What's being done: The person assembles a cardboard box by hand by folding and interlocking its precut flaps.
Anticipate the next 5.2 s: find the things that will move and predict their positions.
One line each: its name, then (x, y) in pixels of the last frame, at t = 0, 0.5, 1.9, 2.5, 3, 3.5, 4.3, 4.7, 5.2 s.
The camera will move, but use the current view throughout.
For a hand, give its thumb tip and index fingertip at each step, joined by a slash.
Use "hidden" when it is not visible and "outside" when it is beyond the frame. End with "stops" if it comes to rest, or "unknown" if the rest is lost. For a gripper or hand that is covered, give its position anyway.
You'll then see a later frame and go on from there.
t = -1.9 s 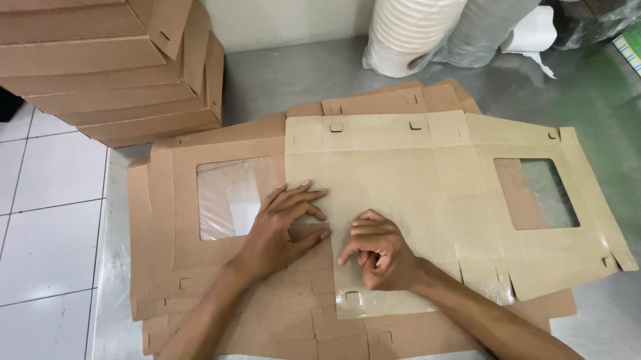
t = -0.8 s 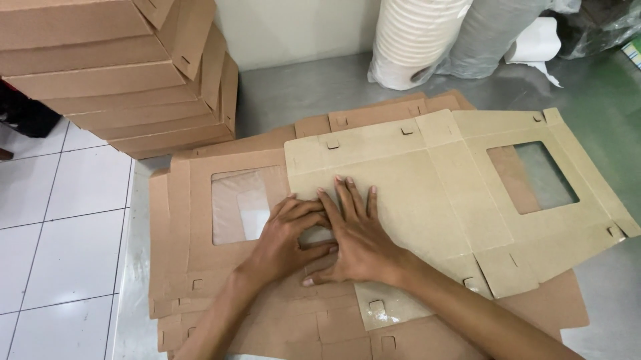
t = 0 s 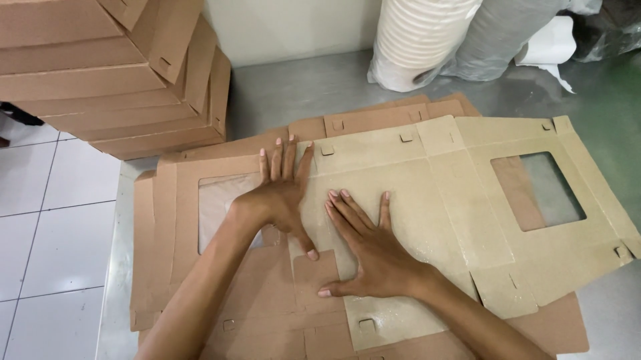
cardboard box blank with clear window and glossy beige inside: (443, 212) (446, 214) (441, 212) (444, 205) (445, 209) (447, 211) (443, 210) (425, 204) (421, 202)
left hand: (313, 265)/(310, 144) (319, 266)/(316, 144) (341, 279)/(315, 206) (341, 278)/(313, 204) (341, 279)/(315, 208) (343, 281)/(316, 203) (299, 174)/(287, 177) (272, 149)/(271, 161) (257, 154)/(261, 155)
right hand: (319, 295)/(326, 200) (321, 293)/(326, 202) (308, 211)/(290, 185) (327, 197)/(313, 181) (304, 205)/(285, 181) (324, 204)/(310, 182) (336, 295)/(349, 290) (332, 331)/(330, 317) (340, 309)/(324, 317)

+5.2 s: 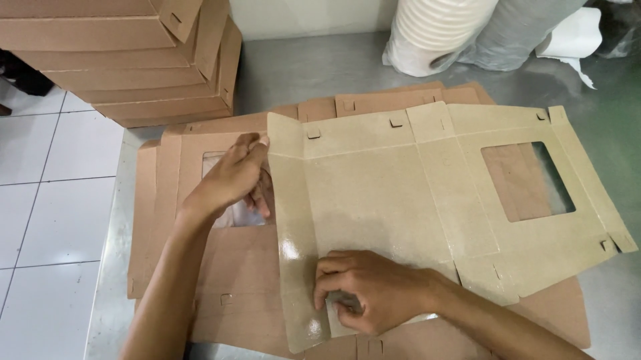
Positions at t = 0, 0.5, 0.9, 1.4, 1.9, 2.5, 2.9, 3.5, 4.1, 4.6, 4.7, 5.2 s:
cardboard box blank with clear window and glossy beige inside: (434, 200) (443, 202) (445, 203) (446, 203) (446, 205) (431, 188) (426, 189) (425, 187) (427, 189) (431, 195) (435, 201) (444, 202)
left hand: (265, 139)/(268, 141) (347, 165)/(311, 138) (332, 213)/(327, 137) (339, 219)/(310, 114) (332, 214)/(317, 124) (325, 198)/(330, 181) (326, 198)/(330, 185) (337, 240)/(337, 182) (336, 260)/(336, 183) (338, 257)/(341, 184) stops
right hand: (341, 305)/(324, 313) (364, 211)/(350, 220) (354, 203)/(343, 174) (362, 209)/(350, 180) (357, 206)/(350, 172) (400, 274)/(375, 265) (375, 294)/(354, 275) (360, 265)/(349, 218) (386, 284)/(361, 260) (343, 288)/(317, 264) (339, 287)/(314, 265) (376, 283)/(355, 269)

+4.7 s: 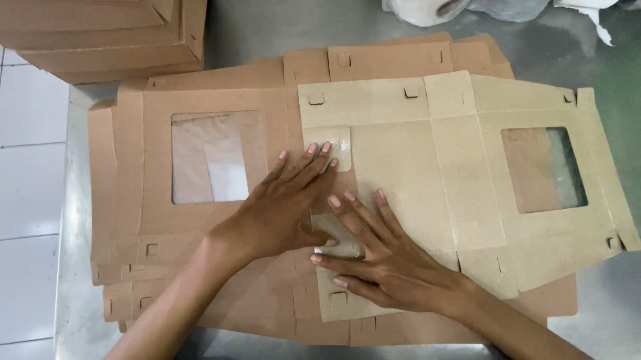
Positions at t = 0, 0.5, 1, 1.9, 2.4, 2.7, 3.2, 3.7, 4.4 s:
cardboard box blank with clear window and glossy beige inside: (443, 184) (452, 186) (449, 193) (449, 198) (441, 228) (443, 222) (447, 213) stops
left hand: (331, 243)/(338, 164) (337, 243)/(340, 161) (331, 242)/(343, 164) (329, 243)/(343, 166) (329, 246)/(343, 175) (333, 245)/(344, 175) (342, 254)/(349, 172) stops
right hand: (335, 278)/(308, 257) (376, 274)/(353, 259) (335, 285)/(309, 257) (348, 292)/(322, 259) (373, 172)/(380, 170) (365, 141)/(372, 113) (331, 139)/(358, 106) (364, 130)/(358, 104) (346, 136)/(353, 104)

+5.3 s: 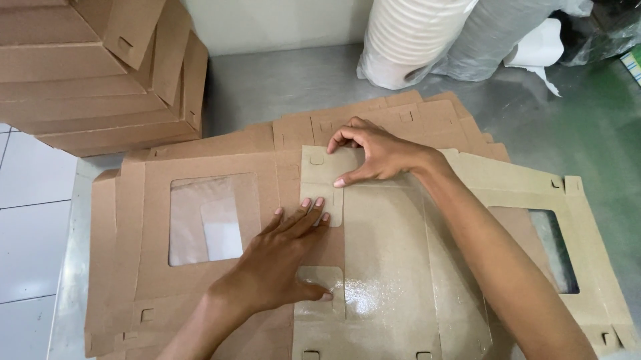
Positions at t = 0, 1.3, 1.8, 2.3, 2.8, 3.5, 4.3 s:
cardboard box blank with clear window and glossy beige inside: (425, 250) (427, 267) (426, 265) (414, 268) (422, 256) (429, 225) (346, 234)
left hand: (330, 300)/(328, 217) (298, 212)/(303, 182) (276, 173)/(266, 181) (300, 200)/(261, 147) (270, 200)/(282, 177) (277, 221)/(253, 153) (158, 169)/(227, 170)
right hand: (338, 187)/(331, 156) outside/(324, 301) outside/(306, 337) outside/(250, 327) (330, 320)/(307, 316) outside/(299, 348) (361, 286)/(351, 244)

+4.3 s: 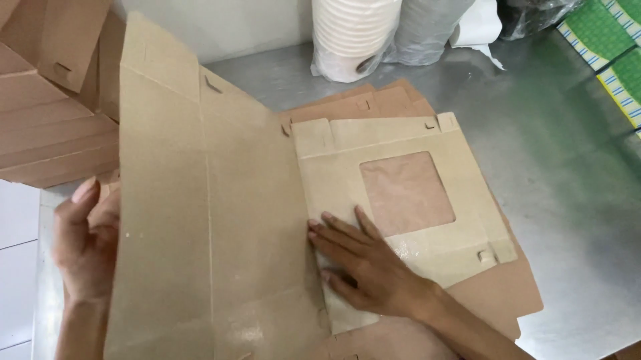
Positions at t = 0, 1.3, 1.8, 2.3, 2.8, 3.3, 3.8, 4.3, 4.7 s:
cardboard box blank with clear window and glossy beige inside: (298, 225) (356, 217) (362, 219) (361, 218) (358, 229) (360, 225) (362, 222) (364, 231) (356, 231)
left hand: (87, 186)/(166, 179) (329, 264)/(327, 220) (326, 263)/(315, 202) (321, 223)/(301, 163) (352, 326)/(326, 256) (323, 330)/(310, 283) (333, 205)/(286, 155) (366, 317)/(333, 244) (320, 325)/(337, 298)
right hand: (324, 274)/(309, 235) (362, 207)/(349, 169) (310, 189)/(308, 148) (308, 187)/(305, 149) (307, 193)/(304, 155) (309, 191)/(305, 154) (313, 193)/(303, 160) (319, 191)/(309, 158) (309, 187)/(302, 154)

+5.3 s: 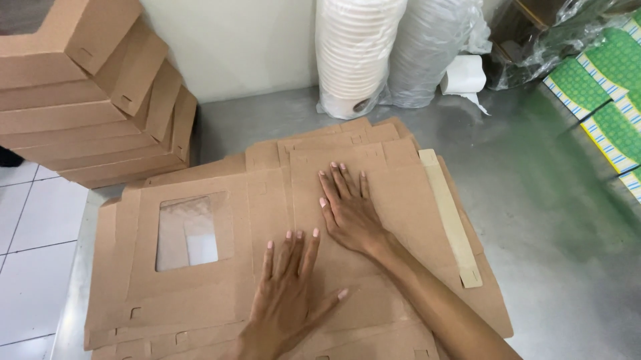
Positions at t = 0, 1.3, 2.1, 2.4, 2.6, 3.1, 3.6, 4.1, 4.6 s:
cardboard box blank with clear window and glossy beige inside: (361, 242) (375, 226) (314, 223) (313, 226) (310, 232) (308, 229) (313, 237) (315, 236) (286, 242)
left hand: (347, 293)/(315, 233) (338, 225)/(317, 189) (347, 307)/(326, 242) (339, 262)/(337, 228) (346, 256)/(346, 223) (364, 282)/(357, 217) (371, 260)/(351, 216) (316, 188)/(321, 172) (343, 231)/(337, 187)
right hand: (322, 200)/(321, 172) (440, 191)/(448, 204) (311, 249)/(289, 253) (319, 296)/(311, 296) (362, 279)/(347, 277) (454, 241)/(469, 216) (502, 202)/(501, 183) (417, 229)/(386, 216) (333, 276)/(325, 255)

